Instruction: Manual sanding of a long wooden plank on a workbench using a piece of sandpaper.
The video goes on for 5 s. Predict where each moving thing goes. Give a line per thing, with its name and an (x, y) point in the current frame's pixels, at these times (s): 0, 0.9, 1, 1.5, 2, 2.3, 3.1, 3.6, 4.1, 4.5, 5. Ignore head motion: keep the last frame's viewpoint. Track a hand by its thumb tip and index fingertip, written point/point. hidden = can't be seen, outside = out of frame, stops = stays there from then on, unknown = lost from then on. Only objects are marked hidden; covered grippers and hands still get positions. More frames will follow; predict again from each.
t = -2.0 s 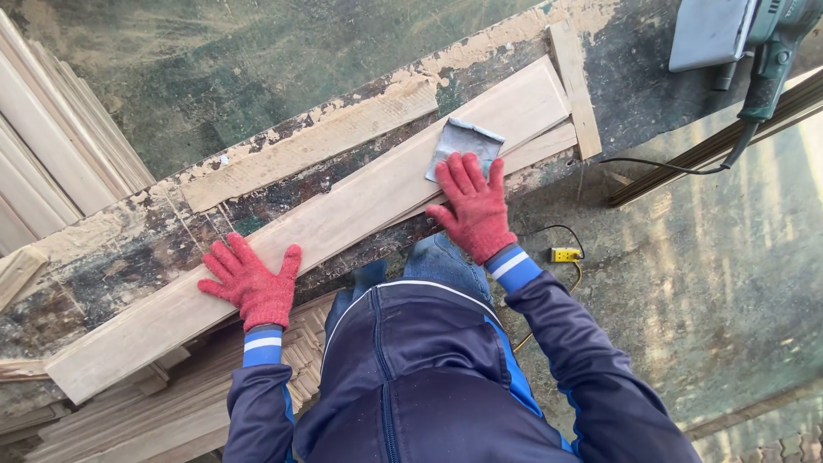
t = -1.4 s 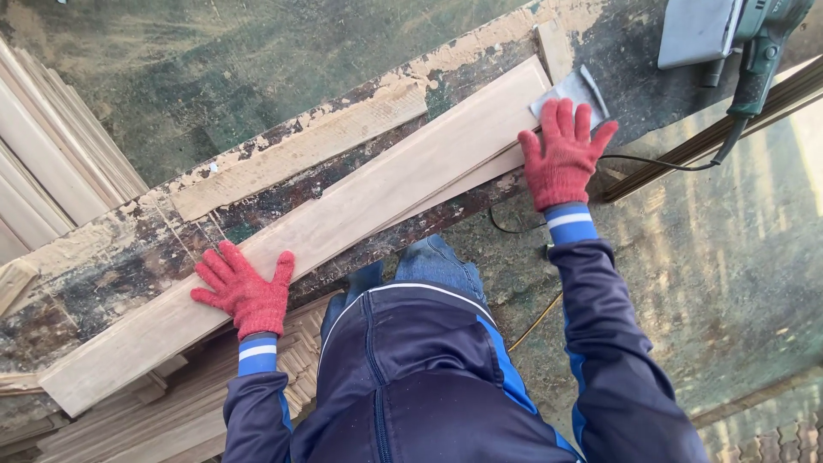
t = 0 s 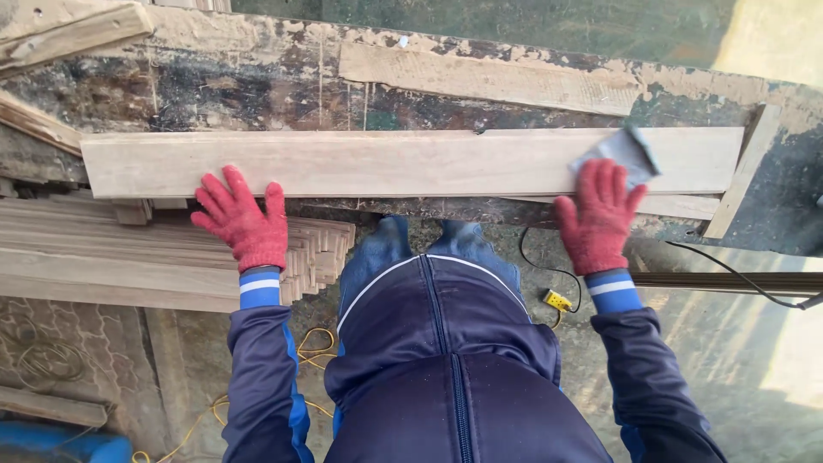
long pale wooden plank: (414, 163) (421, 163) (417, 164) (405, 163) (363, 157) (352, 156) (373, 157) (376, 157) (372, 158) stops
grey folded sandpaper: (617, 159) (366, 141) (286, 134) (465, 149) (254, 124) (368, 147) (277, 129) (256, 127) (218, 141) (330, 146) (332, 159)
left hand: (280, 187)/(228, 168) (120, 171)/(119, 180) (119, 168)/(129, 179) (116, 173)/(131, 184) (121, 172)/(122, 197) (119, 169)/(116, 193) (117, 163)/(118, 188) stops
right hand: (556, 200)/(585, 160) (340, 203)/(343, 157) (266, 206)/(272, 153) (420, 192)/(449, 151) (226, 186)/(229, 139) (323, 162)/(353, 132) (241, 170)/(252, 139) (228, 172)/(228, 141) (192, 198)/(185, 159) (302, 192)/(301, 158) (311, 208)/(308, 178)

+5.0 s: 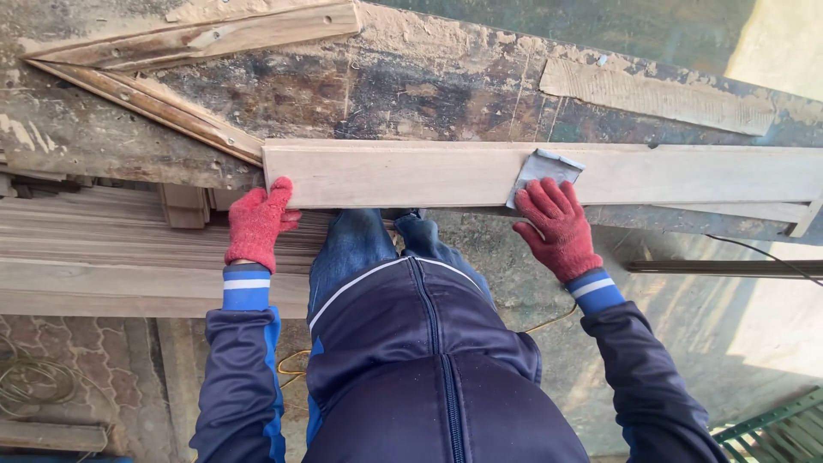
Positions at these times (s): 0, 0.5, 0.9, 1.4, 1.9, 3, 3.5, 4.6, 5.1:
long pale wooden plank: (566, 175) (562, 173) (559, 174) (548, 174) (537, 179) (648, 153) (636, 152) (619, 153) (605, 155)
grey folded sandpaper: (545, 177) (457, 146) (481, 137) (462, 151) (290, 148) (291, 91) (394, 95) (441, 155) (273, 128)
left hand: (287, 178)/(281, 202) (288, 177)/(283, 203) (289, 178)/(285, 203) (271, 179)/(290, 191) (264, 180)/(299, 182) (219, 55)/outside (192, 45)/outside (182, 63)/(228, 10) (175, 70)/(225, 19)
right hand: (511, 223)/(515, 195) (430, 200)/(428, 165) (436, 197)/(446, 151) (434, 217)/(435, 172) (296, 230)/(279, 178) (262, 233)/(260, 120) (324, 209)/(346, 113) (422, 196)/(410, 187) (269, 174)/(242, 167)

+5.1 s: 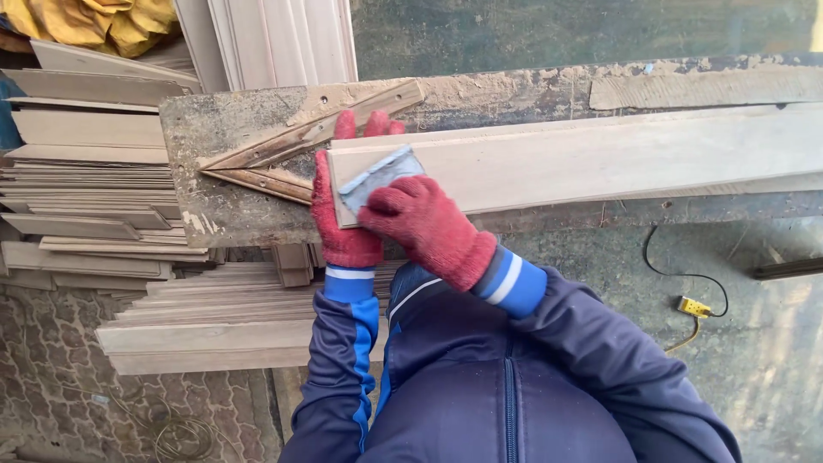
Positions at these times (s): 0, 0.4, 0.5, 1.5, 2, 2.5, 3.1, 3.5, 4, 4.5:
long pale wooden plank: (675, 150) (698, 148) (706, 146) (703, 163) (752, 173) (685, 161) (713, 157) (740, 157) (727, 166) (725, 153)
grey folded sandpaper: (382, 183) (565, 176) (655, 170) (556, 140) outside (606, 182) (625, 172) (713, 149) outside (738, 136)
left hand: (315, 155)/(343, 115) (319, 151)/(358, 122) (319, 144)/(355, 120) (331, 180)/(362, 144) (373, 230)/(377, 204) (417, 223)/(390, 218) (444, 208)/(417, 196) (441, 203)/(429, 192) (528, 350)/(473, 193) (612, 201)/(574, 182)
right hand: (381, 218)/(363, 215) (542, 205)/(538, 193) (623, 199)/(632, 179) (510, 177)/(518, 142) (821, 136)/outside (584, 236)/(588, 198) (593, 226)/(595, 191) (668, 172)/(683, 136) outside (700, 191)/(726, 142)

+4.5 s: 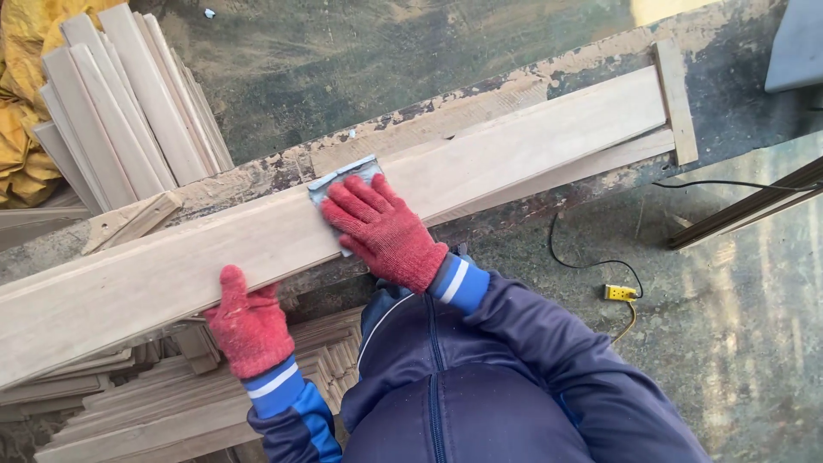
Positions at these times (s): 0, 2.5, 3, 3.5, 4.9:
long pale wooden plank: (373, 199) hidden hidden (368, 359) (461, 377)
grey folded sandpaper: (347, 192) (503, 143) (629, 92) (614, 106) hidden
right hand: (343, 240)/(325, 203) (484, 174)/(484, 138) (607, 112)/(624, 80) (648, 78)/(645, 70) outside/(539, 452)

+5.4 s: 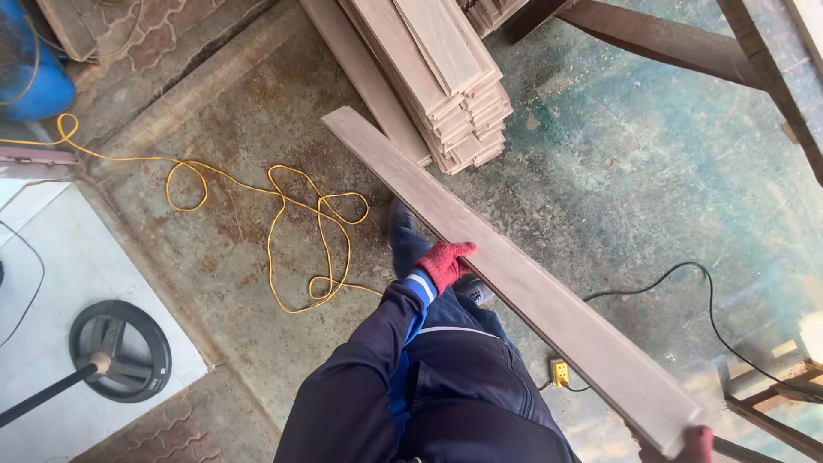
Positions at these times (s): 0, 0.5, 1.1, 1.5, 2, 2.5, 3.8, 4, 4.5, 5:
long pale wooden plank: (495, 264) (414, 180) (354, 97) (334, 73) (334, 73) (334, 73) (365, 83) (376, 96) (331, 92) (331, 92)
left hand: (470, 248)/(472, 245) (399, 163)/(396, 160) (329, 125)/(322, 122) (288, 194)/(281, 191) (343, 189)/(337, 181) (322, 131)/(316, 132) (358, 83)/(357, 77) (365, 89)/(362, 77) (307, 138)/(303, 135) (405, 113)/(402, 111)
right hand: (702, 421)/(662, 391) (476, 279)/(493, 287) (410, 173)/(421, 187) (402, 172)/(415, 174) (431, 220)/(441, 223) (446, 214)/(460, 224) (434, 165)/(440, 172) (428, 162)/(439, 167) (397, 185)/(406, 183) (481, 289)/(497, 287)

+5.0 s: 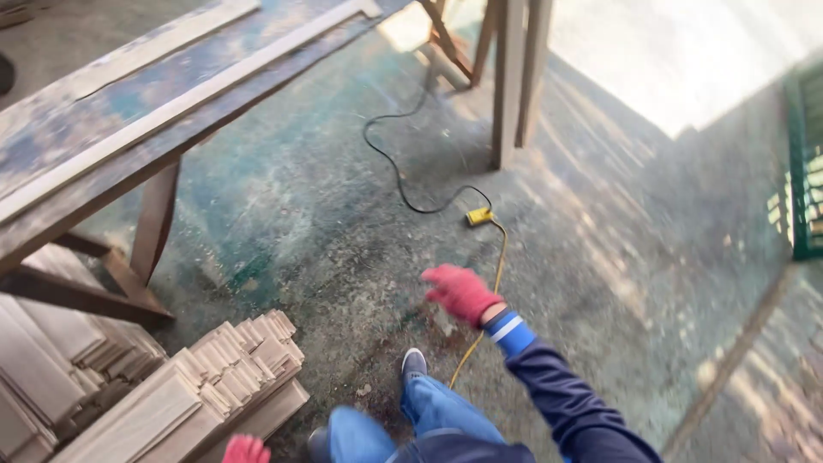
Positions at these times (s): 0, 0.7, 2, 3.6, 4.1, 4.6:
small bundle of wooden planks: (508, 64) (508, 64) outside outside (6, 13) outside
left hand: (231, 411)/(229, 416) (237, 171)/(238, 172) outside outside (11, 27)/(34, 28) (10, 9)/outside
right hand: (433, 294)/(428, 276) (577, 118)/(581, 110) outside unknown

